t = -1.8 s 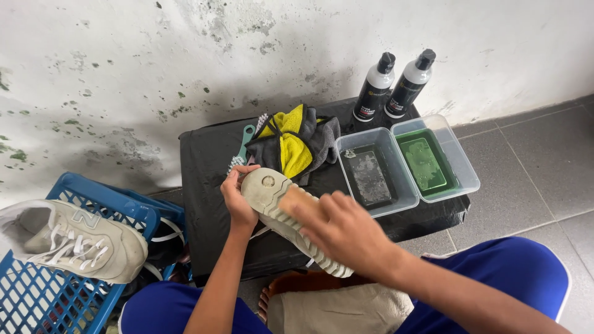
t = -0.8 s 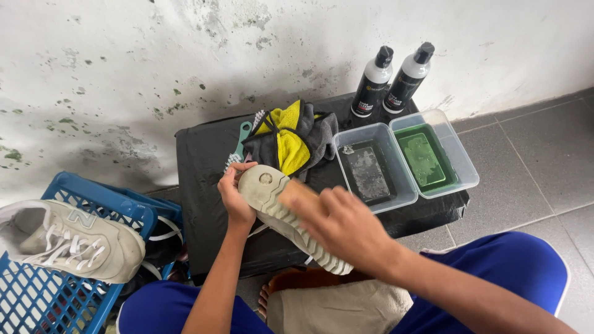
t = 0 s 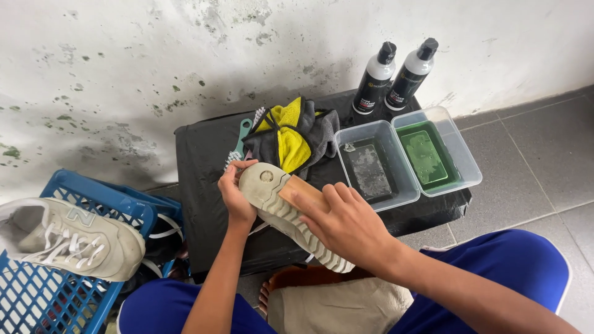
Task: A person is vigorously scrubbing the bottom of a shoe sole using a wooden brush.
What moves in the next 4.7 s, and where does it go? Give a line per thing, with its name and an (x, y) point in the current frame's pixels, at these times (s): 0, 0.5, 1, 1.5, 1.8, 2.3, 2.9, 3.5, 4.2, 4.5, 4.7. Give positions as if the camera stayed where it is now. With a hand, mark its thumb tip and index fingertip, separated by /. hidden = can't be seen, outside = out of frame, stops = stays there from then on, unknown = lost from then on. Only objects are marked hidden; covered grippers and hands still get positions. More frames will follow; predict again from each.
wooden scrub brush: (304, 198) (298, 213) (314, 190) (308, 196) (302, 202) (314, 191) (321, 195) (321, 187) (311, 199) (314, 193) (308, 201)
left hand: (227, 166)/(252, 165) (228, 167)/(253, 167) (228, 167)/(254, 166) (228, 171)/(255, 166) (226, 171)/(253, 164) (224, 165)/(254, 164) (235, 180)/(259, 158) (229, 162)/(262, 154) (235, 165)/(262, 159) stops
right hand: (299, 216)/(298, 195) (296, 234)/(286, 209) (305, 208)/(303, 187) (305, 215)/(293, 190) (301, 222)/(289, 196) (308, 213)/(305, 189) (317, 218)/(310, 192) (314, 205)/(308, 178) (306, 219)/(299, 195) (310, 212)/(297, 187) (305, 222)/(298, 197)

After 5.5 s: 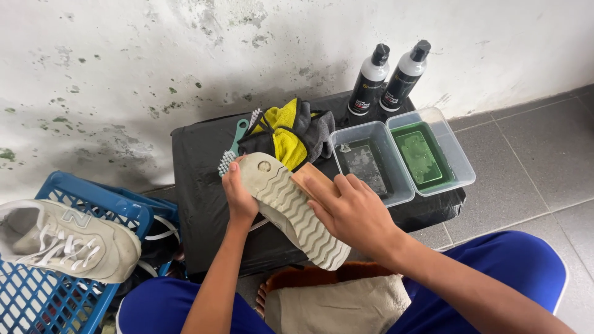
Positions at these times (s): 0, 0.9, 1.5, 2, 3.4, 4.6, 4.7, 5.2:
wooden scrub brush: (316, 186) (308, 200) (303, 215) (318, 191) (326, 193) (316, 213) (324, 197) (312, 217)
left hand: (229, 162)/(258, 160) (232, 166)/(256, 158) (234, 168)/(259, 161) (230, 161)/(258, 159) (232, 166)/(257, 155) (235, 167)/(258, 156) (235, 166)/(258, 155) (240, 166)/(260, 157)
right hand: (307, 206)/(305, 183) (309, 220)/(296, 194) (303, 237)/(293, 210) (312, 209)/(309, 185) (319, 212)/(316, 187) (313, 234)/(306, 208) (318, 217)/(314, 192) (312, 239)/(304, 211)

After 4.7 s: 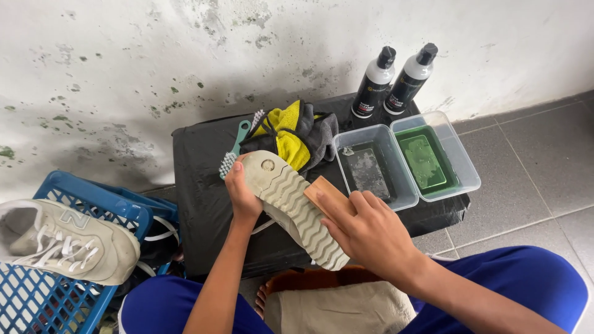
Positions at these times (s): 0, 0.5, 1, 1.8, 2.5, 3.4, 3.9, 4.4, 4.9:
beige sneaker with wavy tread: (294, 207) (295, 205) (295, 207) (295, 206) (294, 205) (296, 205) (292, 174) stops
wooden scrub brush: (329, 199) (316, 220) (332, 198) (334, 205) (333, 204) (338, 202) (331, 187) (325, 199) (329, 189)
left hand: (239, 167)/(261, 156) (243, 167)/(263, 157) (236, 161)/(263, 158) (242, 168)/(261, 155) (240, 166)/(259, 155) (284, 195)/(243, 180) (292, 174)/(255, 168) stops
right hand: (323, 220)/(319, 194) (317, 242)/(308, 213) (328, 218)/(322, 192) (327, 231)/(324, 205) (325, 225)/(324, 197) (331, 222)/(327, 192) (326, 207)/(319, 182) (318, 218)/(314, 196) (324, 207)/(323, 185)

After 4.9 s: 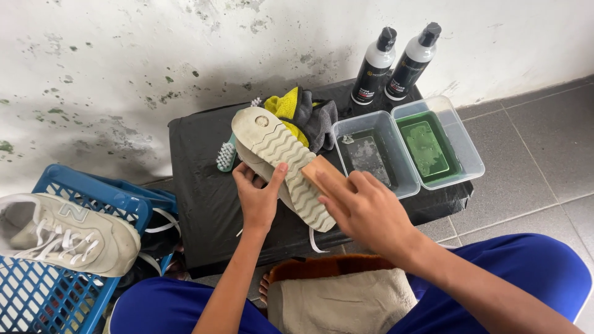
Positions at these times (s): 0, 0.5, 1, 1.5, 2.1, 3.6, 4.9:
wooden scrub brush: (326, 178) (311, 195) (327, 178) (324, 181) (333, 175) (316, 205) (324, 194)
right hand: (321, 197)/(319, 174) (309, 216)/(305, 197) (322, 195)/(319, 176) (320, 198)/(319, 181) (326, 191)/(323, 169) (308, 225)/(306, 205) (323, 213)/(312, 191)

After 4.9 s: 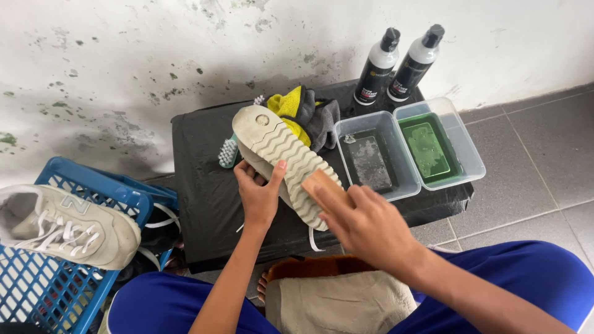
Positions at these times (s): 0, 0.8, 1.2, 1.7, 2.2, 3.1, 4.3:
wooden scrub brush: (326, 192) (340, 177) (317, 202) (322, 195) (316, 203) (341, 173) (345, 184)
right hand: (325, 212)/(314, 189) (332, 195)/(330, 174) (316, 225)/(311, 197) (318, 216)/(307, 189) (313, 223)/(307, 200) (334, 192)/(332, 168) (337, 202)/(335, 180)

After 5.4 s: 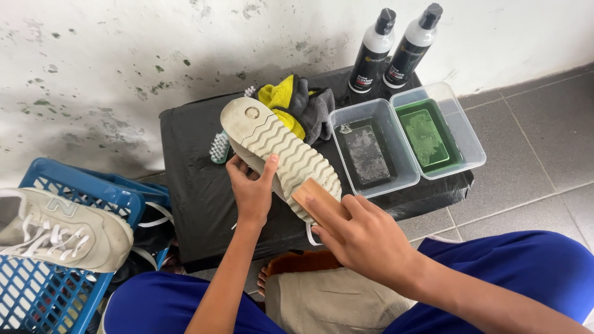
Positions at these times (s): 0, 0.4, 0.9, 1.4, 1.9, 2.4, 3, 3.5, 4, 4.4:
beige sneaker with wavy tread: (278, 158) (269, 146) stops
wooden scrub brush: (318, 202) (331, 180) (313, 195) (313, 192) (325, 176) (328, 180) (330, 185) (319, 194) (321, 187) (329, 180)
left hand: (275, 156)/(245, 152) (274, 147)/(232, 142) (273, 147)/(240, 144) stops
right hand: (312, 225)/(306, 200) (328, 202)/(322, 175) (310, 219)/(306, 195) (311, 216)/(305, 190) (319, 195)/(315, 173) unknown

